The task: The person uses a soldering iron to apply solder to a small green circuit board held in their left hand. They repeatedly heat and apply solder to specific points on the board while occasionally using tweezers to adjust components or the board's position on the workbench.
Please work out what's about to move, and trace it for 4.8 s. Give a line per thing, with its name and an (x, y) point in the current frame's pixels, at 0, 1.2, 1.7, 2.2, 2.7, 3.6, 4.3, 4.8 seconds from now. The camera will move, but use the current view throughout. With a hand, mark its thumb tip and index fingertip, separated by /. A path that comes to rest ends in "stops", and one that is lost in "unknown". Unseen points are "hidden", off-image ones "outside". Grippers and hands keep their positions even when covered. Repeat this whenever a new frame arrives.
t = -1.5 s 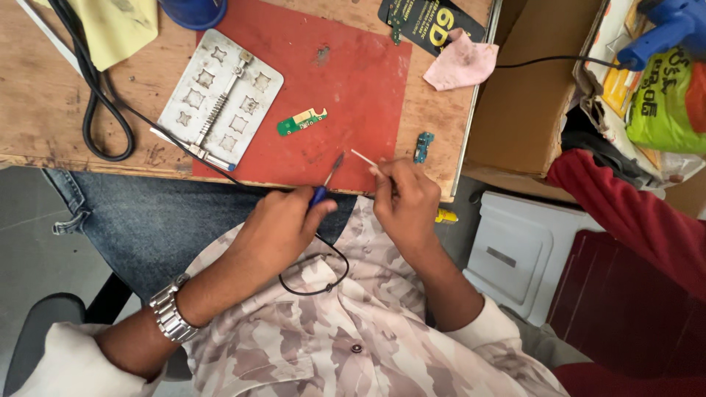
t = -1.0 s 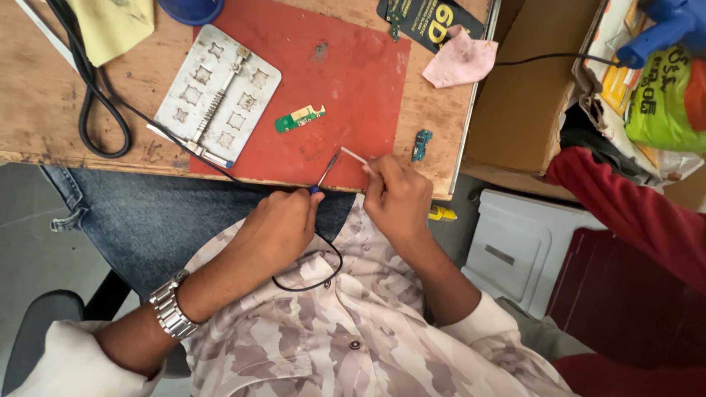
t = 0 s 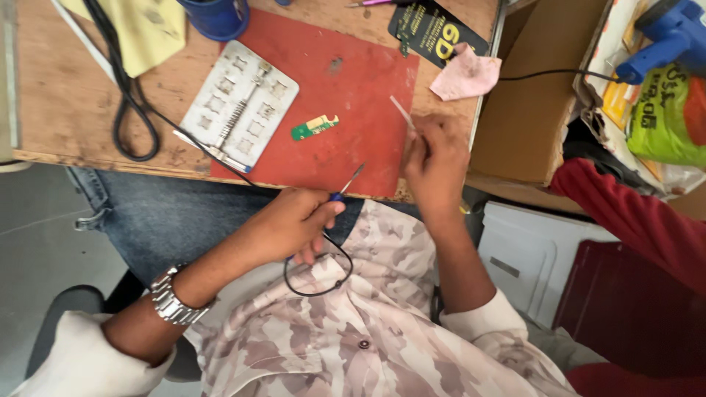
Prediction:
blue-handled soldering iron: (335, 198) (300, 157) (315, 162) (319, 158) (320, 149) (326, 151) (327, 148) (325, 145)
silver metal tweezers: (407, 119) (430, 91) stops
small dark scrap circuit board: hidden outside outside outside outside outside outside (396, 28)
left hand: (338, 205)/(323, 229) (301, 162)/(305, 183) (319, 169)/(302, 182) (321, 163)/(304, 178) (323, 155)/(307, 165) (330, 158)/(318, 171) stops
right hand: (418, 134)/(419, 124) outside outside (467, 39)/(463, 21) outside outside outside (403, 57)/(406, 47)

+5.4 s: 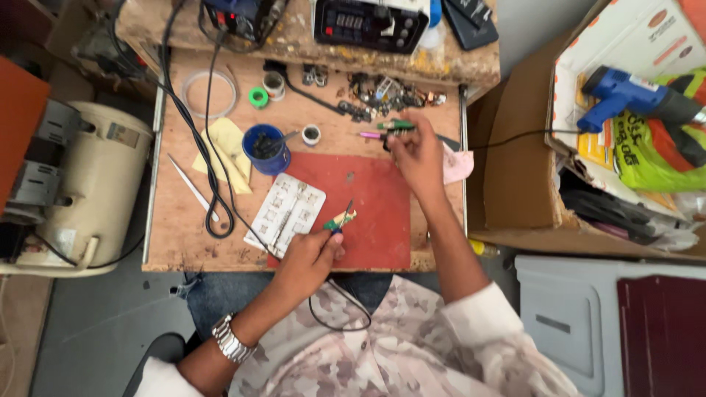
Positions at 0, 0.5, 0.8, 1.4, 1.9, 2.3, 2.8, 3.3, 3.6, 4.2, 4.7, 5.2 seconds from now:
blue-handled soldering iron: (335, 230) (332, 235) (333, 238) (344, 262) (351, 269) (351, 267) (350, 265) (349, 266) stops
silver metal tweezers: (411, 184) (411, 184) (416, 191) (408, 237) (403, 250) stops
left hand: (339, 239)/(337, 252) (342, 240)/(331, 249) (341, 241)/(331, 249) (350, 261)/(337, 282) (359, 270)/(341, 285) (357, 268)/(343, 286) (356, 265)/(344, 292) (356, 266)/(341, 289) (356, 266)/(342, 290) (355, 266)/(341, 290) (356, 266)/(341, 290) (357, 272)/(340, 290)
right hand: (391, 141)/(403, 120) (414, 194)/(429, 176) (417, 195)/(418, 182) (391, 233)/(397, 231) (379, 242)/(381, 238) (376, 239)/(381, 242) stops

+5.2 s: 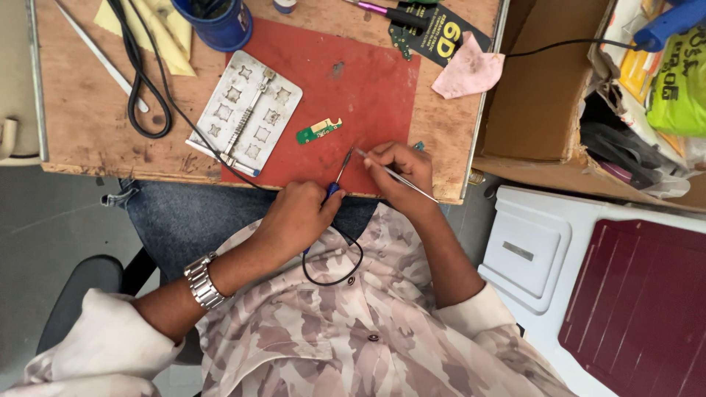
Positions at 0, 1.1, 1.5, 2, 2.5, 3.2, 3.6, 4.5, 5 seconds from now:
blue-handled soldering iron: (332, 191) (331, 194) (331, 192) (329, 191) (326, 188) (327, 186) (329, 179) (325, 161) (323, 163)
silver metal tweezers: (398, 178) (399, 179) (395, 183) (390, 181) (385, 179) (384, 182) (430, 128) (406, 67) (406, 67)
left hand: (342, 194)/(319, 212) (348, 203)/(313, 220) (347, 196)/(316, 218) (345, 193)/(317, 215) (337, 186)/(318, 232) (331, 180)/(327, 227) (337, 190)/(325, 211) (336, 171)/(314, 196) (333, 169)/(313, 196)
right hand: (368, 159)/(378, 166) (370, 162)/(381, 168) (367, 165)/(378, 170) (362, 165)/(370, 167) (361, 164)/(368, 166) (361, 166)/(366, 166) (411, 114)/(419, 109) outside outside

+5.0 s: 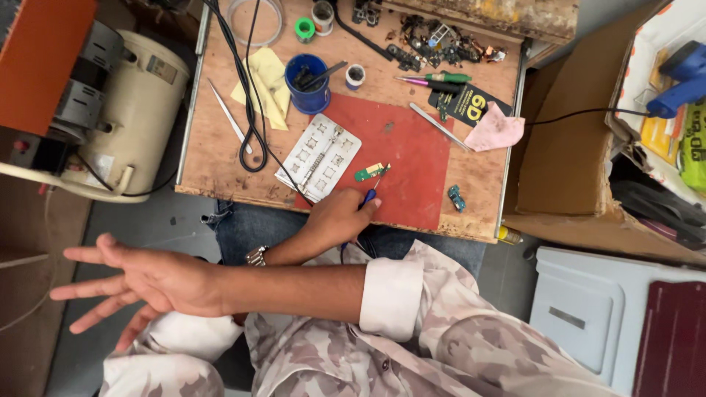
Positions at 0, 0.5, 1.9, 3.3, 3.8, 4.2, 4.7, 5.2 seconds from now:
blue-handled soldering iron: (370, 196) (370, 195) (379, 209) stops
small coil of solder wire: hidden (148, 286) (422, 187) (429, 195) (430, 195) (425, 199) (424, 202) (426, 194)
left hand: (378, 202)/(360, 224) (378, 198)/(359, 222) (386, 213)/(368, 228) (384, 218)/(362, 235) (381, 223)/(360, 237) (388, 224)/(361, 230) (384, 217)/(361, 227) (384, 217)/(363, 228)
right hand: (111, 237)/(74, 254) (143, 237)/(113, 286) (410, 182)/(411, 180) (410, 187)/(411, 186) (412, 188)/(415, 193) (407, 190)/(410, 191) (408, 194)/(408, 193) (409, 188)/(409, 186)

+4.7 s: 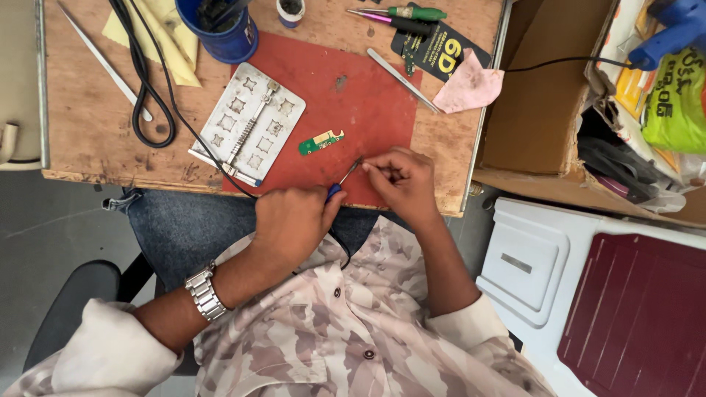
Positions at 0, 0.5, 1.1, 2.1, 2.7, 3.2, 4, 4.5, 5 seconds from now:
left hand: (343, 195)/(316, 208) (344, 195)/(319, 207) (342, 190)/(314, 211) (335, 175)/(316, 216) (335, 181)/(322, 188) (339, 185)/(320, 196) (337, 182)/(321, 197) (332, 178)/(315, 200) (329, 175)/(318, 202)
right hand: (372, 163)/(371, 162) (373, 156)/(373, 155) (368, 157)/(370, 156) (371, 152)/(375, 152) (368, 152)/(371, 152) (373, 152)/(377, 152) (368, 149)/(373, 153) (374, 149)/(378, 152) (374, 151)/(377, 154)

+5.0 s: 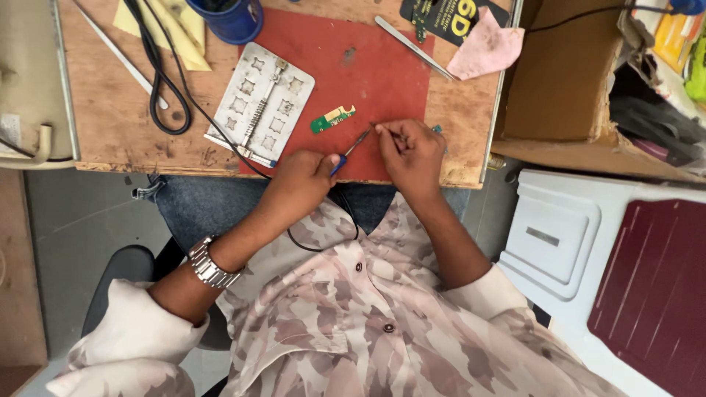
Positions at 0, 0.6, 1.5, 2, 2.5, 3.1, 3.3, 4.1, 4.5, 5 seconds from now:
small coil of solder wire: (399, 141) (396, 147) (391, 155) (397, 153) (396, 154) (393, 149) (393, 151) (382, 144) (395, 134) (394, 134)
left hand: (337, 158)/(328, 185) (343, 167)/(326, 187) (344, 170)/(328, 187) (340, 169)/(323, 190) (335, 167)/(320, 189) (329, 161)/(320, 188) (340, 168)/(319, 188) (336, 166)/(314, 195) (334, 167)/(313, 194) (337, 172)/(314, 192)
right hand: (383, 130)/(386, 133) (378, 133)/(385, 138) (374, 137)/(384, 147) (380, 136)/(387, 142) (379, 138)/(385, 141) (376, 136)/(379, 136) (376, 137)/(379, 137) (365, 131)/(367, 130) (379, 120)/(380, 122) (372, 123)/(375, 124)

